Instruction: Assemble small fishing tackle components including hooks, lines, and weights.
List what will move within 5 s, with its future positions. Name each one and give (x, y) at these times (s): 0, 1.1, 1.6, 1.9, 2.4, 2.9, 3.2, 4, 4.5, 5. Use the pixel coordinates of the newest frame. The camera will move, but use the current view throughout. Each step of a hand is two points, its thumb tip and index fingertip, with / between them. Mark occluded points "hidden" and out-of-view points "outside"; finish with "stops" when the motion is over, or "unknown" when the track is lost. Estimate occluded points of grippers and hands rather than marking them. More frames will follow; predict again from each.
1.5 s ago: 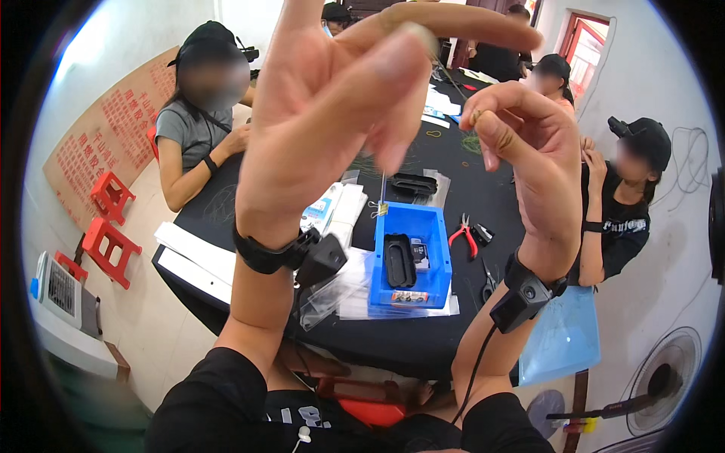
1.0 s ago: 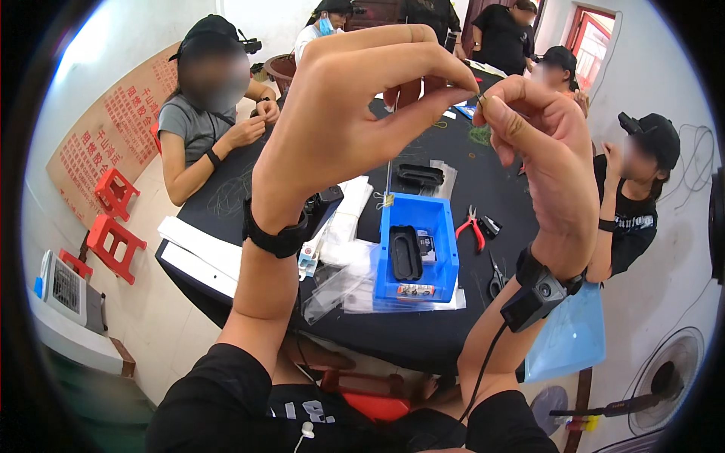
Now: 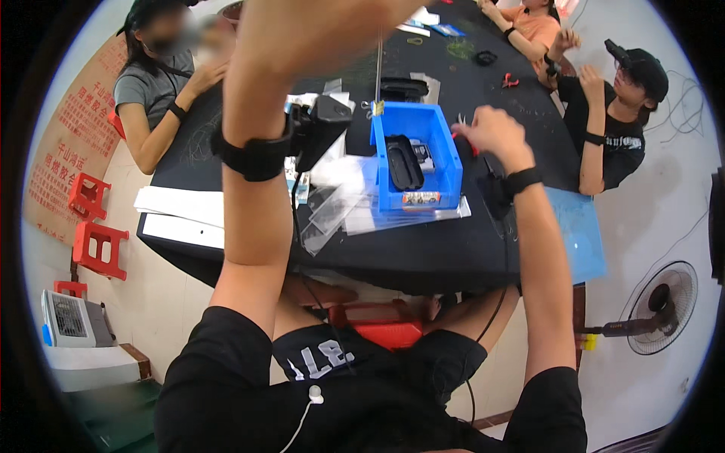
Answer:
red-handled pliers: (464, 131) (539, 2) outside outside outside outside outside outside outside outside
right hand: (458, 128)/(481, 125) (557, 10)/(529, 2) outside outside outside outside outside outside outside outside

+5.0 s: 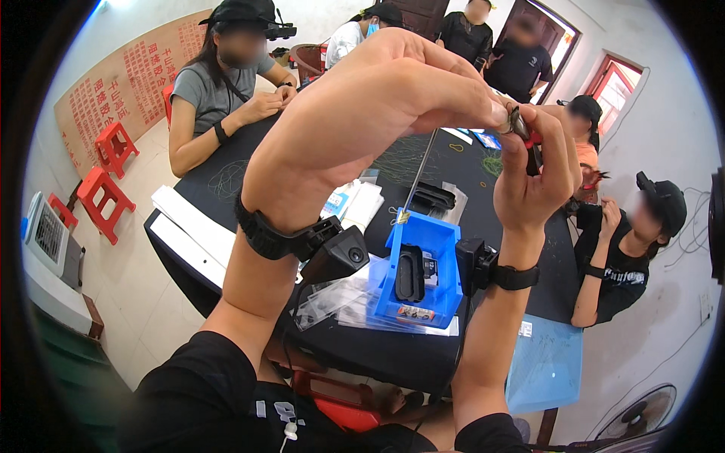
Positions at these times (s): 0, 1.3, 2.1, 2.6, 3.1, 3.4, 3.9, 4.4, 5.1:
red-handled pliers: (523, 129) (600, 145) (539, 121) (540, 121) (537, 117) (539, 119) (535, 117) (532, 114) (538, 116)
small hook with green fishing line: (509, 117) (523, 96) (537, 107) (538, 106) (536, 105) (534, 103) (533, 103) (528, 104) (530, 109)
left hand: (486, 106)/(495, 112) (515, 83)/(517, 91) (517, 104)/(519, 114) (522, 98)/(523, 115) (518, 99)/(522, 115) (513, 89)/(518, 109) (510, 79)/(513, 116) (511, 95)/(516, 111) (507, 93)/(509, 115)
right hand: (484, 123)/(506, 104) (616, 134)/(582, 133) (522, 130)/(514, 113) (532, 132)/(515, 95) (509, 117)/(516, 113) (519, 119)/(518, 116) (516, 119)/(514, 116) (522, 118)/(512, 121) (538, 122)/(517, 97)

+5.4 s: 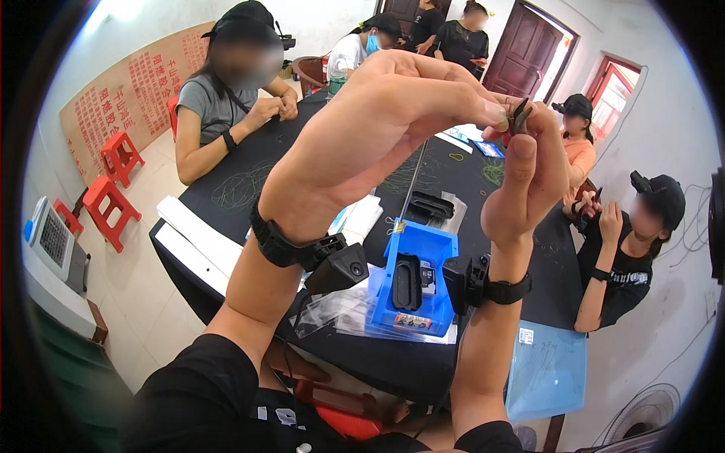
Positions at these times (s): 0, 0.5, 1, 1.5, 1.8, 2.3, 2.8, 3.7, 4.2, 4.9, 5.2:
red-handled pliers: (518, 122) (515, 121) (524, 127) (525, 124) (519, 121) (527, 133) (505, 176) (461, 248) stops
small hook with green fishing line: (507, 114) (508, 116) (521, 115) (520, 111) (515, 107) (484, 82) (496, 97) (477, 103) (494, 139) (491, 135) (490, 132)
left hand: (487, 101)/(491, 125) (484, 97)/(497, 123) (499, 112)/(513, 126) (500, 103)/(510, 115) (493, 100)/(503, 115) (471, 63)/(481, 70) (498, 80)/(494, 86) (471, 100)/(466, 101) (478, 135)/(481, 138) (477, 127)/(478, 130) (474, 124)/(478, 129)
right hand: (518, 130)/(501, 104) (513, 128)/(500, 106) (543, 131)/(509, 97) (551, 120)/(495, 127) (549, 117)/(488, 117) (552, 109)/(510, 121) (460, 227)/(470, 230) (483, 165)/(483, 165) (506, 127)/(497, 108) (507, 128)/(490, 120) (519, 133)/(501, 120)

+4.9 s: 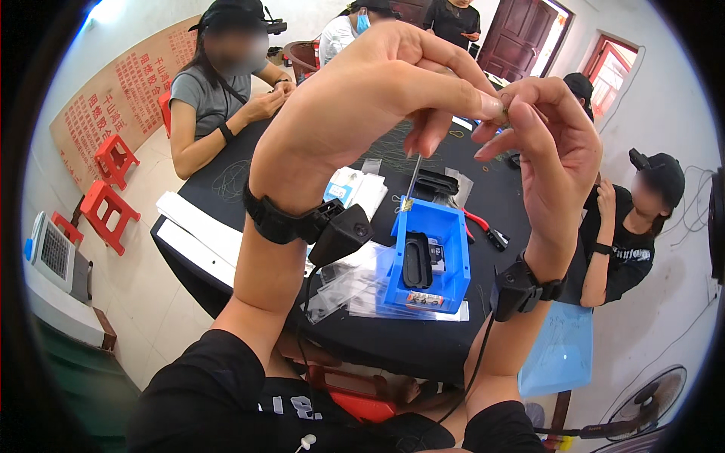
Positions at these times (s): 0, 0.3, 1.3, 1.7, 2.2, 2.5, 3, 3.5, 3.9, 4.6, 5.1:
small hook with green fishing line: (504, 111) (503, 107) (510, 91) (501, 92) (496, 104) (495, 109) (493, 111) (495, 115) (497, 115) (502, 113) (508, 109)
left hand: (492, 103)/(490, 106) (490, 100)/(491, 105) (496, 87)/(490, 84) (491, 99)/(482, 89) (484, 111)/(477, 106) (487, 114)/(479, 111) (488, 109)/(475, 109) (480, 120)/(468, 120) (492, 109)/(481, 110) (492, 116)/(485, 114) (488, 96)/(491, 113)
right hand: (520, 104)/(502, 96) (533, 109)/(513, 96) (532, 102)/(507, 89) (508, 102)/(503, 91) (502, 109)/(492, 101) (515, 105)/(499, 96) (498, 118)/(496, 108) (502, 116)/(499, 112) (511, 114)/(502, 106) (513, 109)/(500, 106) (518, 114)/(522, 85)

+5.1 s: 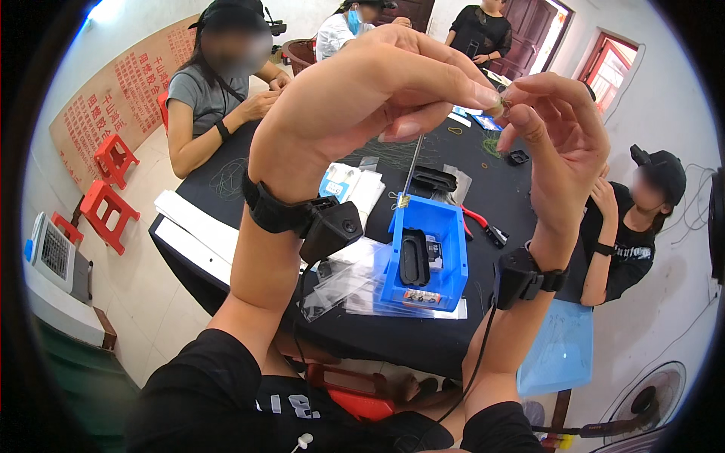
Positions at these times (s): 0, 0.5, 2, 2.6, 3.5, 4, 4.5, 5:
small hook with green fishing line: (503, 101) (516, 110) (507, 115) (506, 119) hidden hidden hidden hidden
left hand: (481, 87)/(486, 106) (492, 84)/(493, 122) (500, 111)/(493, 113) (494, 116)/(487, 123) (471, 84)/(471, 97) (483, 74)/(475, 86) (475, 62)/(469, 73) (474, 47)/(470, 56)
right hand: (514, 106)/(518, 77) (518, 108)/(519, 87) (514, 109)/(509, 106) (518, 115)/(512, 116) (529, 230)/(530, 232) (527, 337)/(529, 316) outside (449, 431)/(451, 424)

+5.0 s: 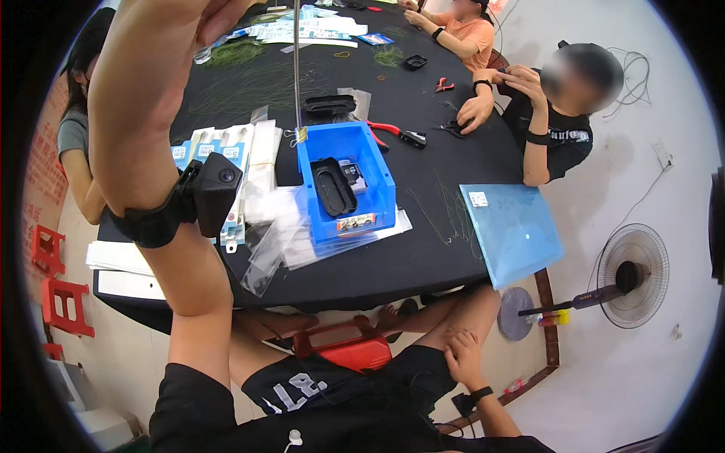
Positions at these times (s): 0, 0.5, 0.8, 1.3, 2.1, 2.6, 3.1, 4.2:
right hand: (448, 345)/(447, 338) (445, 337)/(443, 334) stops

